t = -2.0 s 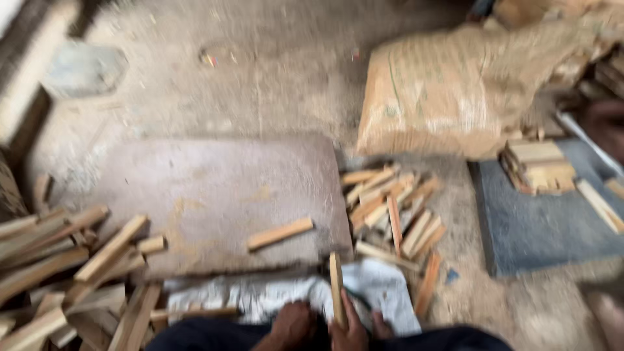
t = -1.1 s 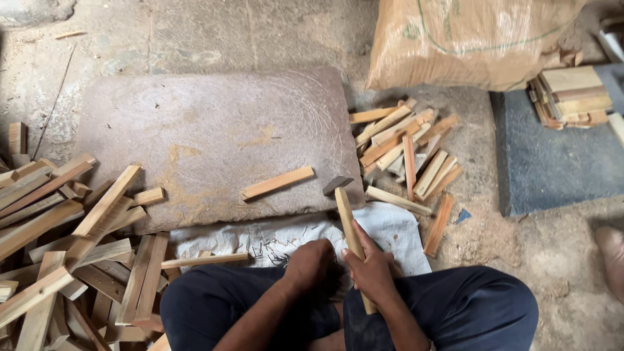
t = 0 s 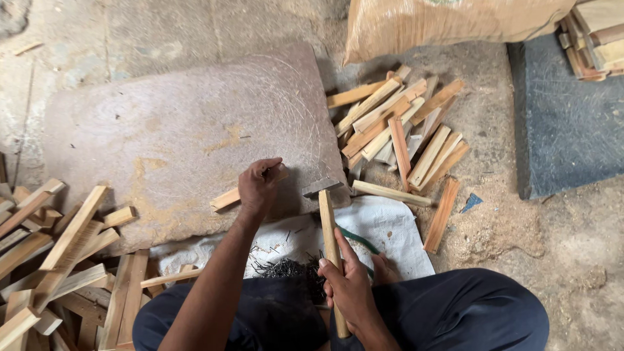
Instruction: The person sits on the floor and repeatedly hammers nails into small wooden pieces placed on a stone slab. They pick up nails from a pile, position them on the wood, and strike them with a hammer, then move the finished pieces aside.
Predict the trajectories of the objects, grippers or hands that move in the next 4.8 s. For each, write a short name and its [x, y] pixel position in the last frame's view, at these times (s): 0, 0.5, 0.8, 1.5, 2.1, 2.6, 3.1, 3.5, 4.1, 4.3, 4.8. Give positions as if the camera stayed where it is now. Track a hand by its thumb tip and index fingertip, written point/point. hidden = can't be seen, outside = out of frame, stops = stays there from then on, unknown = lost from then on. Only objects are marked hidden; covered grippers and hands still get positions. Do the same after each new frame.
hammer with wooden handle: [331, 242] [330, 240] [322, 215] [304, 194] [312, 181] [302, 196] [329, 222] [327, 226] [332, 240] [334, 245] [337, 247]
short orange wooden strip: [248, 188] [247, 191] [248, 189] [251, 188] [257, 186] [257, 187] [262, 184] [261, 175] [416, 161] stops
left hand: [279, 165]/[279, 161] [282, 167]/[285, 164] [289, 170]/[284, 156] [294, 173]/[270, 140] [282, 176]/[263, 139] [282, 176]/[265, 138] [283, 173]/[271, 141] [258, 175]/[255, 156] [310, 197]/[302, 168] [163, 260]/[165, 245] [119, 265]/[117, 258]
right hand: [322, 262]/[338, 232] [323, 262]/[339, 232] [321, 246]/[332, 212] [310, 230]/[315, 196] [311, 230]/[320, 197] [312, 229]/[314, 196] [327, 257]/[335, 224] [314, 247]/[324, 227] unknown

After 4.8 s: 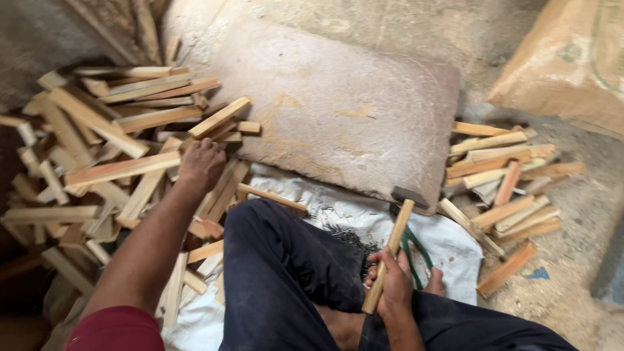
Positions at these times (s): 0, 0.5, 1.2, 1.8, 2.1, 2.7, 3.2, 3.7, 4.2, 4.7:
hammer with wooden handle: [392, 246] [386, 247] [380, 247] [373, 229] [371, 237] [399, 196] [398, 242] [397, 246] [407, 222] [410, 183]
short pale yellow wooden strip: hidden [326, 143] [359, 157] [359, 157] [359, 157] [359, 157] [351, 158] stops
left hand: [216, 163]/[216, 157] [294, 138]/[288, 125] [340, 195]/[336, 189] [322, 245]/[337, 233] [339, 247]/[344, 240] [362, 225]/[367, 219] [380, 159]/[380, 160] [380, 160]/[384, 159] [383, 164]/[386, 157] [386, 168]/[384, 133]
right hand: [388, 248]/[384, 245] [380, 248]/[377, 246] [372, 250]/[370, 248] [359, 243]/[357, 237] [363, 245]/[360, 241] [387, 215]/[411, 201] [387, 247]/[394, 236] [389, 248]/[388, 238] [392, 238]/[419, 219] [397, 215]/[417, 191]

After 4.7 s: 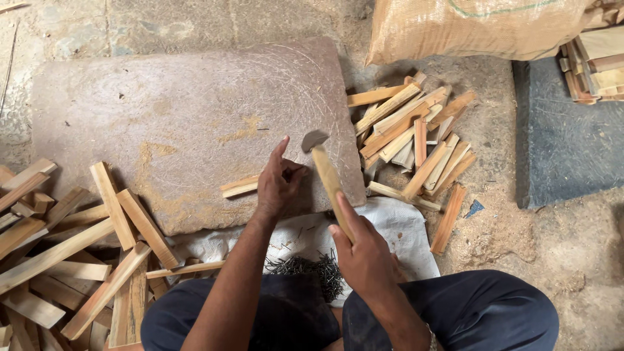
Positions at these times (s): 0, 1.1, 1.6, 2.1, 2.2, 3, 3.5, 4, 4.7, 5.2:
hammer with wooden handle: [331, 190] [320, 191] [339, 227] [338, 215] [341, 223] [346, 248] [345, 222] [353, 209] [352, 241] [350, 244]
short pale yellow wooden strip: [260, 182] [262, 181] [261, 177] [274, 162] [264, 168] [272, 182] [273, 177] [273, 177] [266, 184] [261, 188]
left hand: [304, 172]/[284, 139] [290, 166]/[277, 135] [299, 168]/[295, 145] [271, 142]/[254, 133] [247, 153]/[224, 150] [298, 196]/[285, 185] [339, 254]/[335, 251] [325, 243]/[324, 238] [298, 175]/[302, 170] [296, 170]/[302, 167]
right hand: [332, 231]/[341, 196] [328, 230]/[332, 199] [343, 235]/[354, 213] [332, 237]/[341, 213] [333, 245]/[345, 218] [335, 265]/[353, 232] [341, 241]/[356, 211] [346, 238]/[361, 209] [341, 254]/[357, 226] [339, 257]/[356, 229]

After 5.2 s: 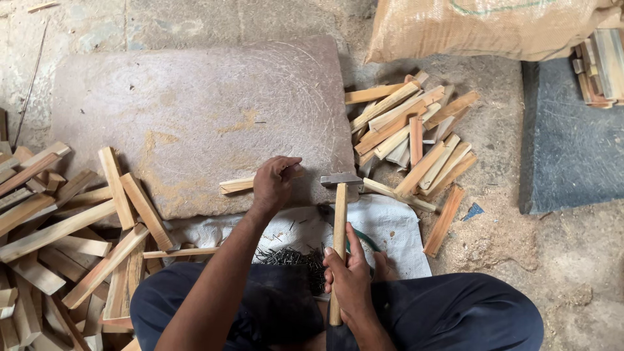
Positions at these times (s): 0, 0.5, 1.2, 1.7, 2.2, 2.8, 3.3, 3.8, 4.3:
hammer with wooden handle: [339, 239] [340, 231] [323, 192] [319, 190] [316, 197] [303, 225] [317, 249] [330, 249] [330, 249]
short pale yellow wooden strip: [258, 181] [262, 181] [265, 181] [266, 179] [264, 182] [264, 169] [432, 149] stops
short reddish two-tone wooden strip: [147, 212] [147, 212] [147, 212] [147, 212] [147, 212] [147, 212] [147, 212] [147, 212] [184, 188]
left hand: [293, 165]/[299, 162] [300, 168]/[304, 164] [303, 173]/[289, 142] [289, 172]/[274, 138] [290, 170]/[276, 141] [260, 171]/[253, 145] [347, 177]/[343, 149] [157, 224]/[148, 228] [189, 201]/[192, 199]
right hand: [326, 251]/[347, 225] [328, 247]/[347, 215] [318, 232]/[329, 197] [316, 234]/[324, 205] [323, 239]/[328, 206] [297, 249]/[308, 224] [313, 262]/[325, 233] [324, 259]/[334, 231] [325, 259]/[339, 231]

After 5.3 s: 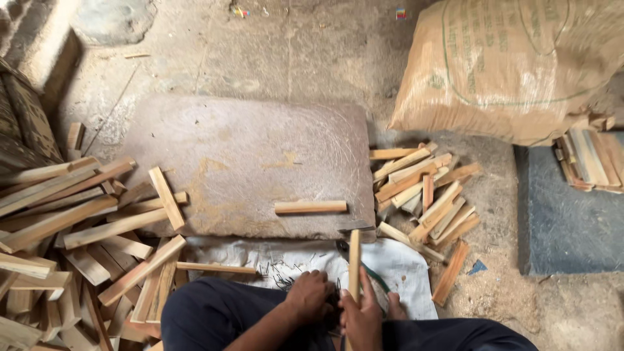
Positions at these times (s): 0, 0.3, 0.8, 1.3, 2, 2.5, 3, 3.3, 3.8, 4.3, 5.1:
hammer with wooden handle: [354, 273] [368, 252] [363, 278] [358, 281] [355, 282] [362, 259] [362, 224] [358, 232] [355, 231] [365, 264] [364, 279]
short reddish two-tone wooden strip: [310, 207] [310, 207] [310, 207] [310, 207] [305, 207] [305, 206] [303, 205] [303, 204] [305, 204] [305, 206] [299, 217]
left hand: [329, 308]/[327, 294] [332, 308]/[330, 300] [318, 259]/[318, 258] [322, 216]/[324, 212] [326, 207]/[331, 204] [334, 211]/[336, 197] [336, 213]/[326, 182] [336, 212]/[325, 179] [323, 209]/[320, 179] [328, 212]/[327, 187] [280, 212]/[258, 206]
right hand: [345, 293]/[363, 270] [354, 270]/[374, 246] [350, 291]/[371, 267] [347, 292]/[364, 270] [346, 293]/[361, 272] [353, 284]/[371, 256] [355, 265]/[369, 237] [355, 268]/[367, 239] [356, 268]/[366, 238] [356, 294]/[371, 264] [352, 294]/[370, 267]

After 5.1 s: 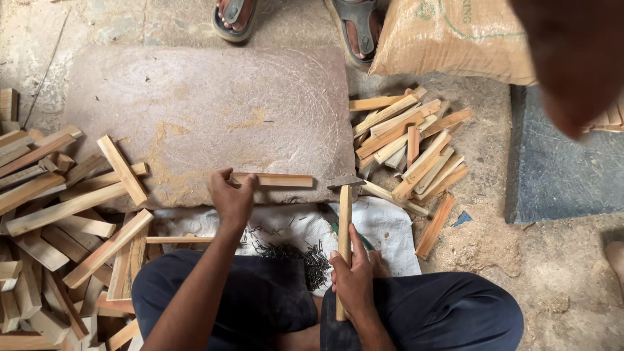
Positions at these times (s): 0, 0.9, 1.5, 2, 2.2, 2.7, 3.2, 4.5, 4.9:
hammer with wooden handle: [344, 239] [343, 236] [344, 226] [343, 227] [345, 232] [342, 232] [342, 231] [336, 191] [330, 190]
left hand: [254, 175]/[229, 170] [319, 270]/[317, 257] [320, 257]/[317, 256] [314, 251]/[318, 242] [307, 221]/[311, 214] [305, 163]/[307, 160] [306, 165]/[308, 161] [314, 171]/[296, 137] [298, 172]/[292, 137]
right hand: [331, 255]/[351, 226] [331, 253]/[350, 223] [332, 243]/[350, 214] [332, 244]/[349, 212] [332, 250]/[348, 217] [330, 251]/[349, 221] [330, 250]/[348, 221] [333, 227]/[344, 196] [333, 233]/[341, 205]

